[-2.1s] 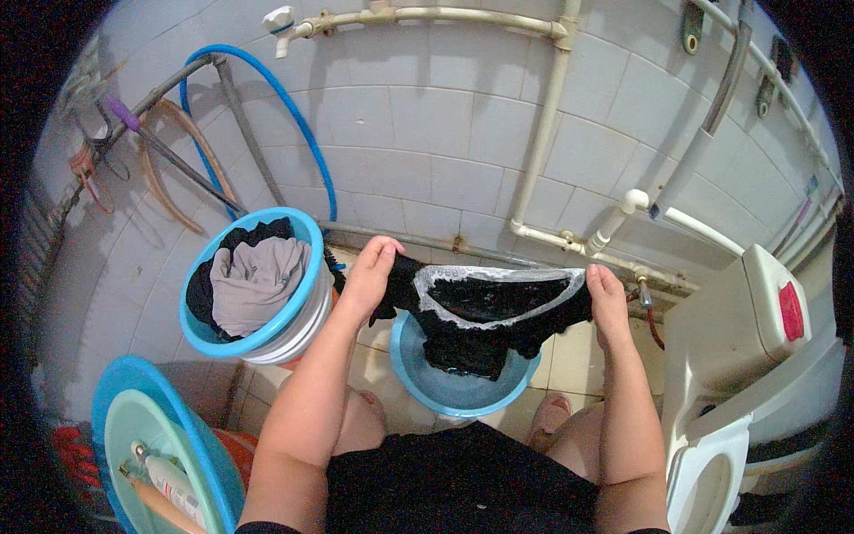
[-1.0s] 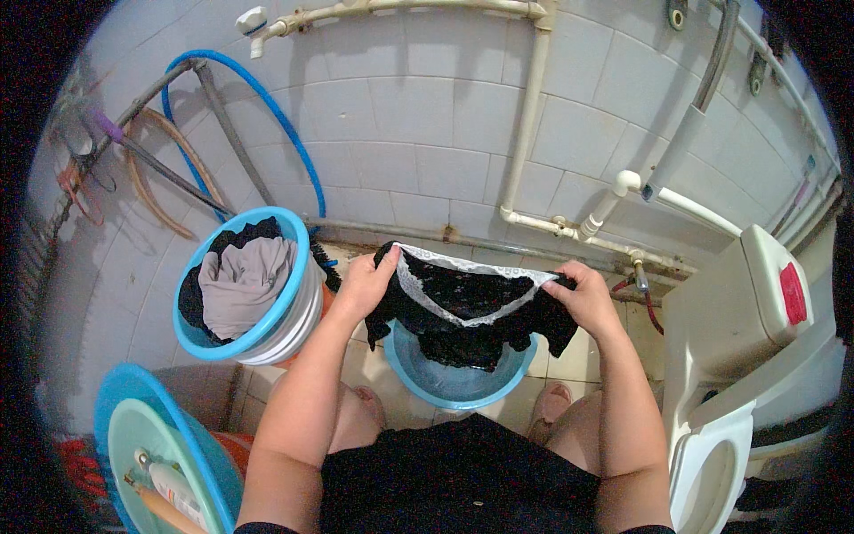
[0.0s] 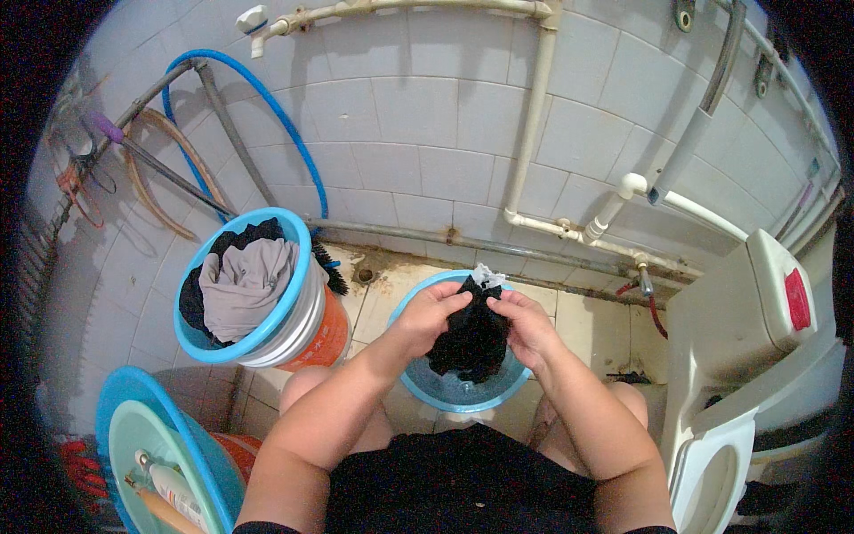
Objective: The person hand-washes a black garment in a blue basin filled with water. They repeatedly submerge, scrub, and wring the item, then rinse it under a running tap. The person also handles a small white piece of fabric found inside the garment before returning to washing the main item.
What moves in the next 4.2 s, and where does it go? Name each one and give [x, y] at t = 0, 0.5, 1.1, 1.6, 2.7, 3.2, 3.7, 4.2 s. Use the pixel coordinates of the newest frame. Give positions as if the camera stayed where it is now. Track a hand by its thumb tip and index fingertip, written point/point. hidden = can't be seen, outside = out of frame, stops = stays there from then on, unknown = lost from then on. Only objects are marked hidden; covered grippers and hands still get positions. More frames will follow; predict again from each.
black garment with white lace collar: [471, 331] [471, 341] [471, 346] [466, 339] [443, 320] [434, 317] [440, 305] [447, 289]
left hand: [468, 294]/[479, 292] [473, 300]/[469, 298] [474, 311]/[471, 291] [477, 296]/[471, 292] [430, 261]/[438, 267] [402, 249]/[415, 257] [370, 231]/[386, 234] [364, 227]/[371, 227]
right hand: [492, 298]/[489, 295] [481, 301]/[482, 299] [482, 309]/[474, 301] [487, 317]/[485, 286] [470, 341]/[477, 333] [474, 330]/[477, 327] [482, 314]/[492, 293] [517, 276]/[512, 270]

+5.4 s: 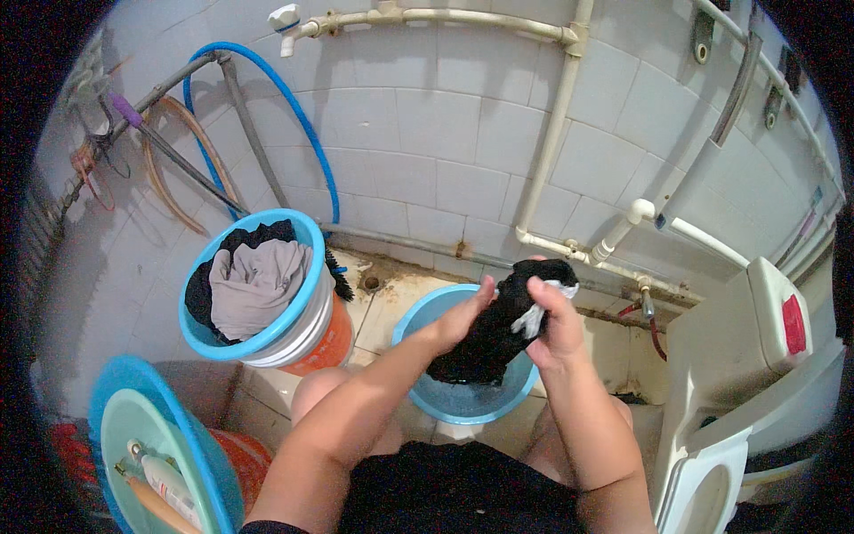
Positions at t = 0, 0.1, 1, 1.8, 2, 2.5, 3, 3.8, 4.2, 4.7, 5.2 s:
black garment with white lace collar: [496, 328] [517, 321] [476, 308] [485, 330] [476, 300] [445, 263] [478, 307] [481, 328] [477, 341] [470, 358] [464, 321]
left hand: [486, 273]/[520, 297] [498, 295]/[515, 322] [457, 262]/[486, 274] [506, 300]/[482, 268] [481, 274]/[467, 250] [414, 222]/[434, 217] [442, 259]/[464, 258] [477, 279]/[471, 268] [476, 310]/[466, 296] [489, 327]/[487, 279] [453, 288]/[474, 252]
right hand: [532, 278]/[525, 268] [582, 258]/[572, 250] [461, 327]/[495, 275] [511, 259]/[512, 252] [493, 293]/[509, 254] [450, 346]/[453, 328] [513, 282]/[512, 250] [485, 279]/[485, 283] [489, 305]/[501, 296] [483, 322]/[499, 285] [464, 359]/[466, 328]

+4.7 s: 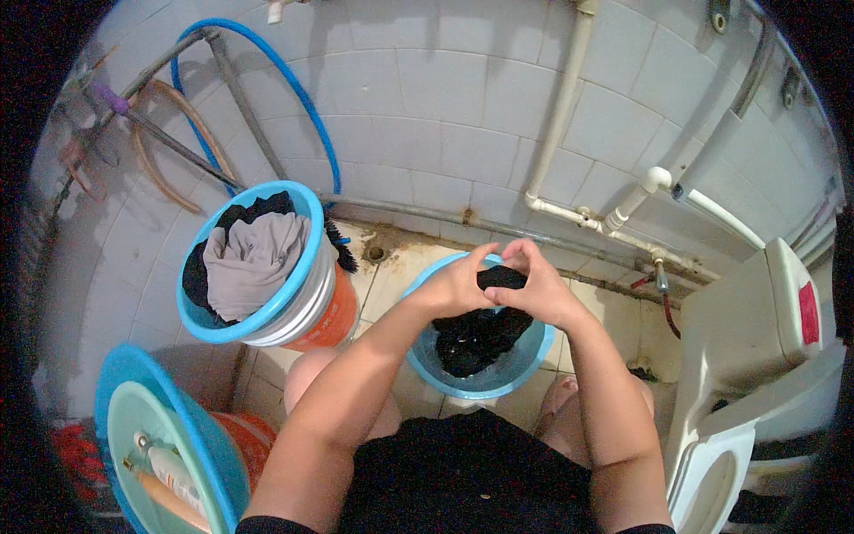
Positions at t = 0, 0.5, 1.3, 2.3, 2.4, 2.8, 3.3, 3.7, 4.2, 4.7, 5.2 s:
black garment with white lace collar: [479, 331] [473, 291] [502, 278] [494, 302] [499, 306] [490, 314] [491, 328] [480, 296] [510, 254] [503, 262] [498, 281]
left hand: [498, 298]/[496, 247] [460, 256]/[482, 217] [464, 236]/[491, 240] [492, 240]/[485, 238] [494, 243]/[485, 240] [479, 287]/[470, 262] [509, 296]/[511, 282] [466, 263]/[479, 249] [447, 243]/[454, 252] [452, 223]/[475, 217] [484, 233]/[501, 240]
right hand: [493, 293]/[509, 253] [472, 332]/[474, 299] [537, 253]/[533, 223] [505, 246]/[502, 249] [514, 238]/[503, 246] [515, 272]/[524, 264] [508, 303]/[523, 256] [481, 342]/[481, 304] [559, 281]/[559, 233] [555, 268]/[562, 220] [470, 297]/[512, 239]

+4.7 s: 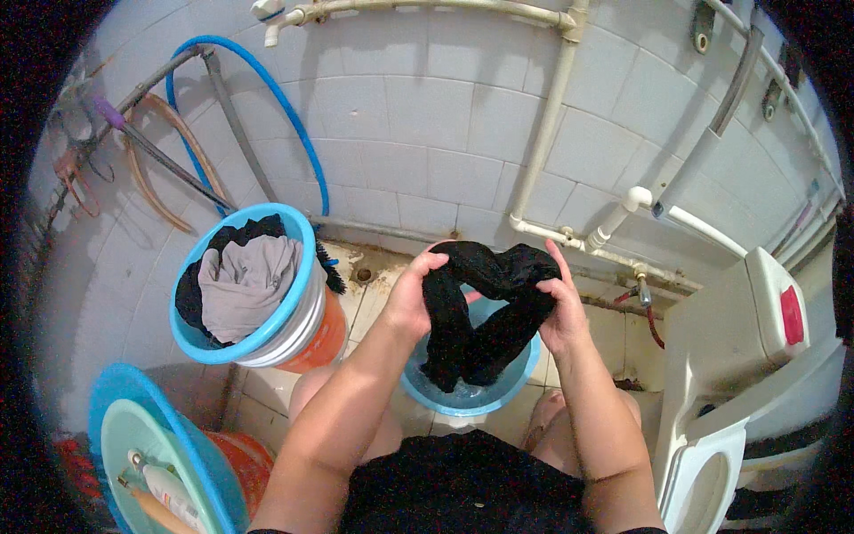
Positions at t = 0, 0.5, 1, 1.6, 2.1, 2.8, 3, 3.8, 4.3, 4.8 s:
black garment with white lace collar: [491, 283] [486, 301] [490, 328] [476, 318] [482, 344] [476, 272] [485, 281] [495, 304] [493, 297] [476, 342]
left hand: [442, 247]/[463, 240] [472, 255]/[488, 262] [483, 269]/[483, 269] [462, 307]/[452, 277] [499, 312]/[500, 290] [423, 251]/[435, 259] [438, 251]/[463, 260] [485, 267]/[481, 264] [492, 282]/[477, 267] [498, 313]/[486, 267]
right hand: [541, 288]/[547, 241] [459, 318]/[499, 262] [499, 260]/[497, 266] [498, 296]/[506, 281] [502, 308]/[512, 267] [529, 301]/[528, 267] [540, 306]/[536, 249] [495, 273]/[504, 265] [518, 252]/[509, 263] [477, 281]/[489, 261]

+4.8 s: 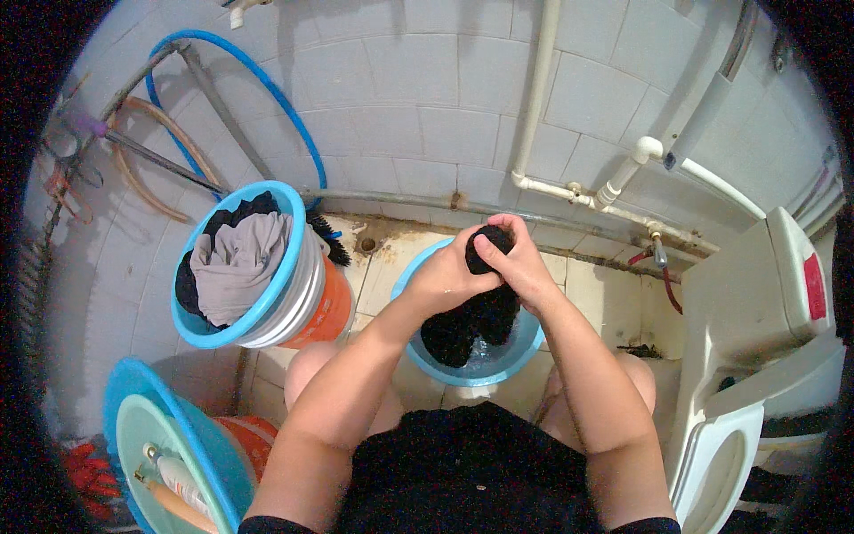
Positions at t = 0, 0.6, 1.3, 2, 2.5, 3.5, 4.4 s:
black garment with white lace collar: [476, 310] [476, 272] [488, 235] [468, 264] [511, 264] [529, 254] [464, 262]
left hand: [499, 277]/[485, 228] [468, 245]/[482, 219] [454, 244]/[472, 221] [458, 215]/[476, 211] [502, 234]/[497, 221] [508, 305]/[504, 279] [445, 213]/[505, 228]
right hand: [474, 243]/[488, 222] [484, 299]/[485, 252] [550, 223]/[547, 181] [490, 256]/[504, 195] [527, 211]/[515, 218] [598, 192]/[578, 189] [445, 340]/[435, 324]

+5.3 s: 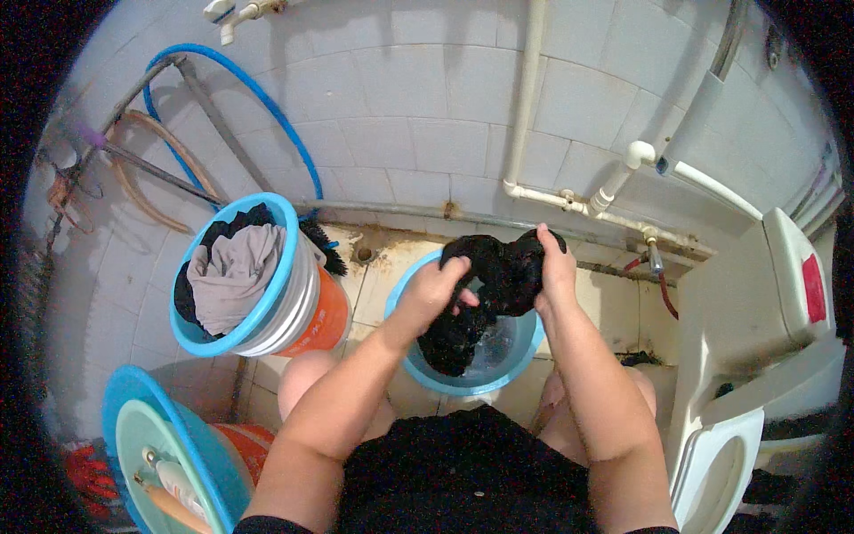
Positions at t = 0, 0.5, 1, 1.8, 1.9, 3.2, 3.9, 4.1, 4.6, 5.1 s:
black garment with white lace collar: [488, 284] [454, 319] [452, 293] [481, 309] [481, 309] [468, 332] [476, 331] [476, 328] [479, 327] [486, 326]
left hand: [463, 256]/[471, 278] [463, 263]/[471, 274] [427, 239]/[447, 238] [474, 273]/[484, 282] [467, 267]/[479, 276] [481, 320]/[485, 310] [484, 347]/[476, 307] [491, 340]/[471, 299] [485, 347]/[481, 303] [491, 335]/[497, 307]
right hand: [542, 227]/[533, 234] [492, 284]/[489, 268] [451, 307]/[458, 277] [515, 255]/[505, 257] [517, 254]/[507, 257] [481, 317]/[478, 280] [493, 333]/[468, 291] [496, 325]/[480, 289] [504, 317]/[490, 291] [510, 314]/[500, 291]

